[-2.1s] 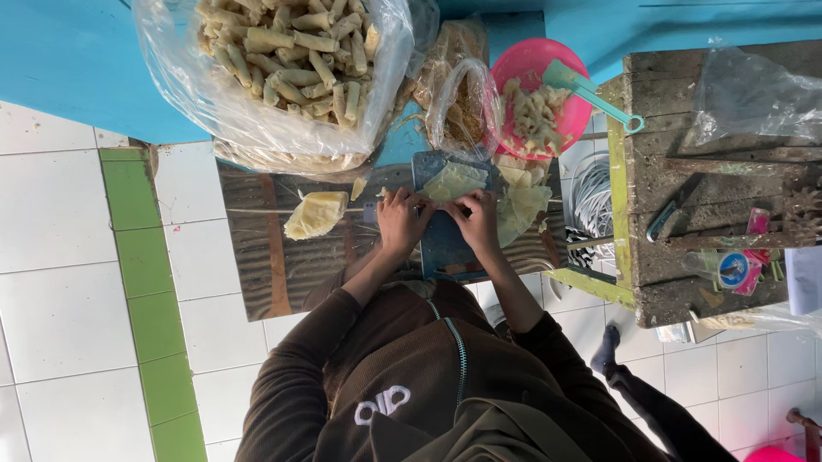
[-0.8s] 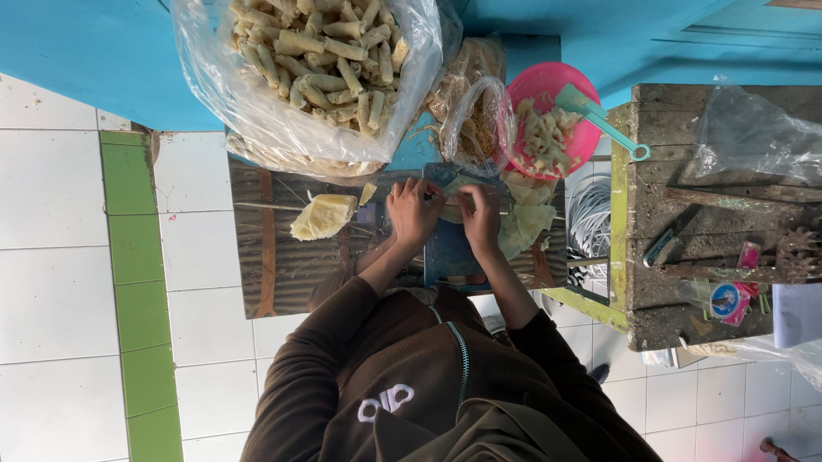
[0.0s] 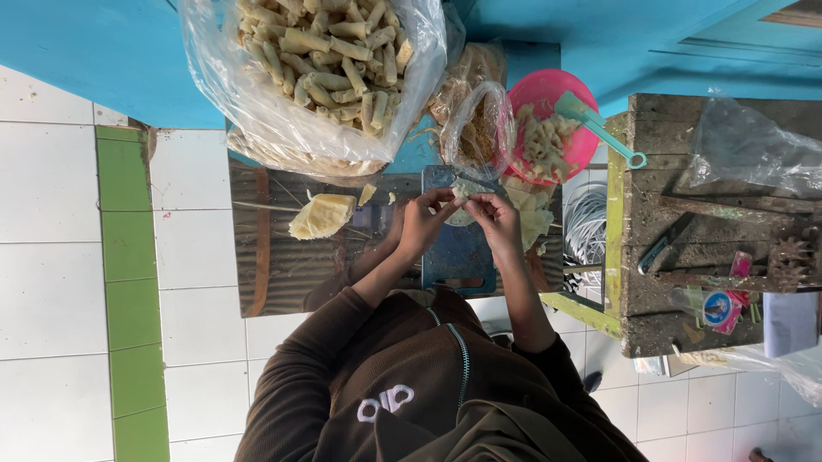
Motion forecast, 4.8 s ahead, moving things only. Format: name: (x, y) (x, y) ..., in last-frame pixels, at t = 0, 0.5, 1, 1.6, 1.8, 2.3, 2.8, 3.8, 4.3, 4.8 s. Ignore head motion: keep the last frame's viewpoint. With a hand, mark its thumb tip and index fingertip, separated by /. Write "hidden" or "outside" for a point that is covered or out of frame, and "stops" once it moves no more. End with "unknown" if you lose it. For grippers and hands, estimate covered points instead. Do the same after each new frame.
pale spring roll wrapper: (460, 194) (309, 7) hidden hidden hidden hidden hidden hidden hidden hidden
small metal spoon: hidden (477, 150) (477, 164) (478, 212) (478, 215) (490, 211) hidden hidden hidden hidden
left hand: (460, 202)/(456, 192) (301, 24)/(280, 4) (448, 218)/(446, 202) (436, 209)/(427, 203) (441, 216)/(430, 198) (438, 219)/(432, 200) (443, 230)/(442, 207) (446, 211)/(444, 207) (448, 216)/(446, 208) (447, 209)/(446, 204)
right hand: (472, 205)/(471, 199) (481, 167)/(488, 157) (488, 181)/(490, 174) (494, 228)/(495, 219) (496, 230)/(497, 223) (498, 221)/(500, 214) (475, 209)/(493, 209) (457, 209)/(460, 203) (463, 214)/(466, 207) (465, 210)/(463, 204)

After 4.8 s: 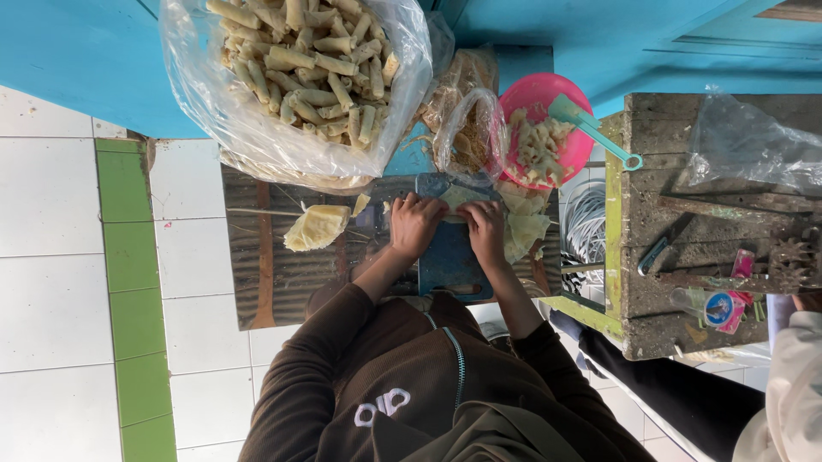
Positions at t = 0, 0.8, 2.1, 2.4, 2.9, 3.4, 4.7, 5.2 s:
pale spring roll wrapper: (455, 208) (456, 191) hidden hidden hidden hidden hidden hidden
left hand: (445, 213)/(443, 208) (452, 180)/(441, 171) (449, 211)/(442, 194) (448, 208)/(442, 193) (448, 206)/(442, 191) (449, 206)/(442, 189) (442, 208)/(442, 190) (446, 223)/(447, 203)
right hand: (463, 213)/(461, 208) (466, 193)/(465, 188) (484, 163)/(489, 156) (485, 167)/(487, 158) (488, 178)/(489, 170) (497, 184)/(496, 175) (506, 179)/(507, 170) (474, 210)/(485, 210)

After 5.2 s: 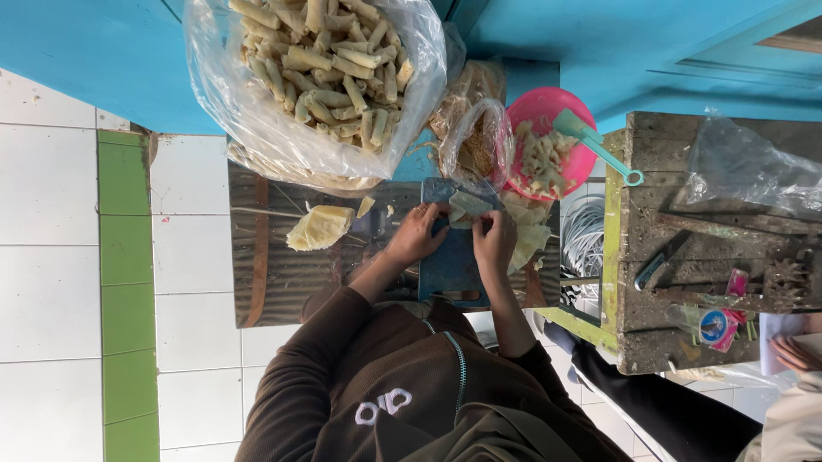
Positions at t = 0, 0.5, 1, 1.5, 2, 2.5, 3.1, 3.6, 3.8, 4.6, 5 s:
left hand: (447, 230)/(448, 211) (449, 227)/(453, 218) (449, 228)/(453, 220) (447, 229)/(453, 220) (448, 230)/(454, 221) (450, 216)/(449, 212) (455, 214)/(450, 205) (455, 209)/(450, 206) (456, 205)/(445, 202) (460, 197)/(451, 194) (459, 194)/(453, 190)
right hand: (474, 219)/(485, 220) (477, 215)/(486, 215) (471, 222)/(494, 206) (478, 219)/(504, 201) (467, 228)/(474, 206) (462, 221)/(469, 194) (471, 210)/(472, 205) (469, 210)/(469, 205) (468, 209)/(472, 203) (472, 206)/(471, 200) (470, 201)/(468, 191)

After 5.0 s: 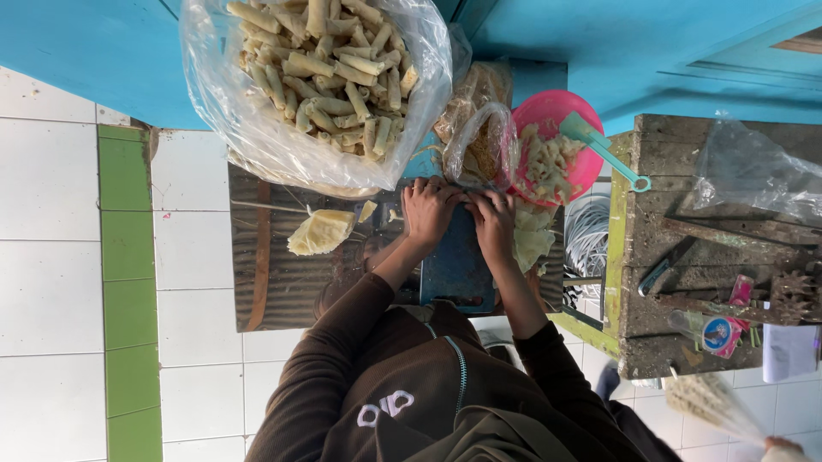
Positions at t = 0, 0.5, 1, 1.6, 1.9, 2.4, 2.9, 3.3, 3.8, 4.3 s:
pale spring roll wrapper: (464, 198) (456, 223) (448, 225) hidden hidden hidden hidden hidden hidden hidden
stack of pale yellow wrappers: (321, 231) (321, 231) (321, 231) (337, 226) (375, 228) (394, 230) (406, 239) (398, 235) stops
pale spring roll wrapper: hidden hidden hidden hidden hidden hidden (477, 214) (460, 206) stops
left hand: (462, 195)/(456, 190) (457, 221)/(452, 217) (449, 233)/(440, 217) (329, 230)/(312, 231) (365, 230)/(357, 228) (393, 239)/(399, 227) (382, 231)/(399, 227) (382, 229)/(393, 222) (366, 225)/(410, 220) (410, 239)/(413, 227)
right hand: (473, 202)/(471, 192) (464, 227)/(466, 218) (459, 234)/(457, 219) (387, 177)/(390, 173) (392, 250)/(400, 232) (417, 245)/(415, 239) (494, 211)/(492, 202) (451, 215)/(446, 207) (408, 247)/(412, 234) (426, 230)/(424, 226)

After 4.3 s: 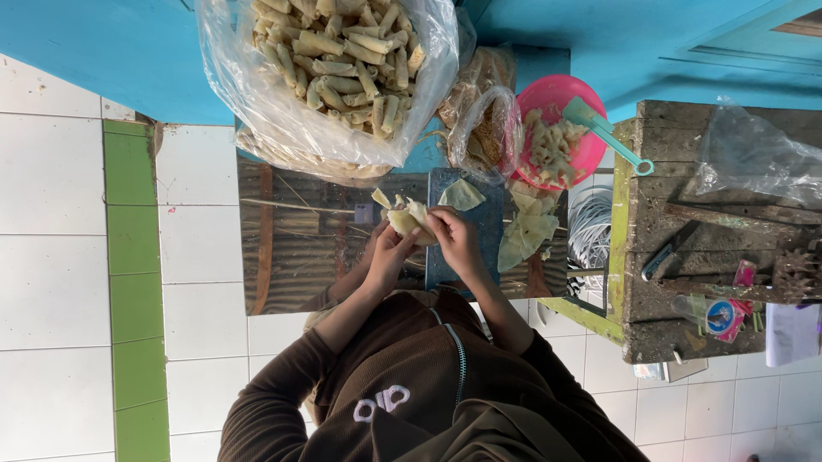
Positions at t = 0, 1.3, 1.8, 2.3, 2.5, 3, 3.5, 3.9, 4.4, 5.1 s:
pale spring roll wrapper: hidden hidden hidden hidden hidden (441, 213) (454, 204) stops
left hand: (413, 228)/(417, 217) (391, 222)/(392, 216) (392, 223)/(408, 213) (382, 224)/(407, 210) (382, 225)/(407, 211) (402, 225)/(412, 217) (383, 221)/(391, 216) (379, 221)/(386, 215) (381, 218)/(402, 210) (410, 232)/(418, 222)
right hand: (430, 219)/(428, 216) (459, 216)/(448, 199) (420, 226)/(426, 213) (415, 234)/(422, 222) (413, 235)/(418, 225) (459, 209)/(452, 206) (478, 213)/(478, 198) (456, 225)/(449, 205) (454, 218)/(460, 205) (445, 216)/(438, 216)

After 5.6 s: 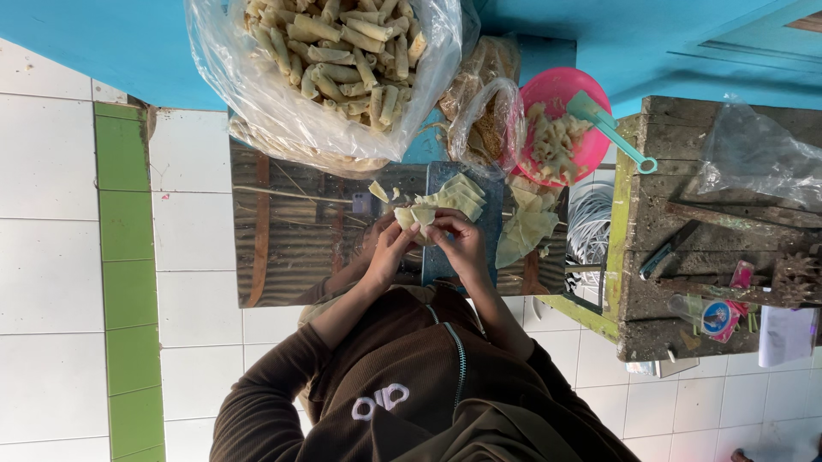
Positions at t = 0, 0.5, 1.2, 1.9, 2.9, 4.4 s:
stack of pale yellow wrappers: (410, 217) (409, 221) (392, 214) (409, 215) (399, 215) (411, 213)
pale spring roll wrapper: (425, 216) (464, 209) (444, 206) (454, 206) hidden hidden
left hand: (411, 227)/(420, 221) (389, 216)/(400, 210) (369, 213)/(380, 209) (391, 218)/(407, 207) (384, 216)/(392, 213) (386, 216)/(411, 210)
right hand: (429, 229)/(429, 225) (496, 204)/(492, 202) (449, 225)/(453, 219) (418, 233)/(423, 223) (459, 229)/(456, 214) (416, 230)/(419, 221)

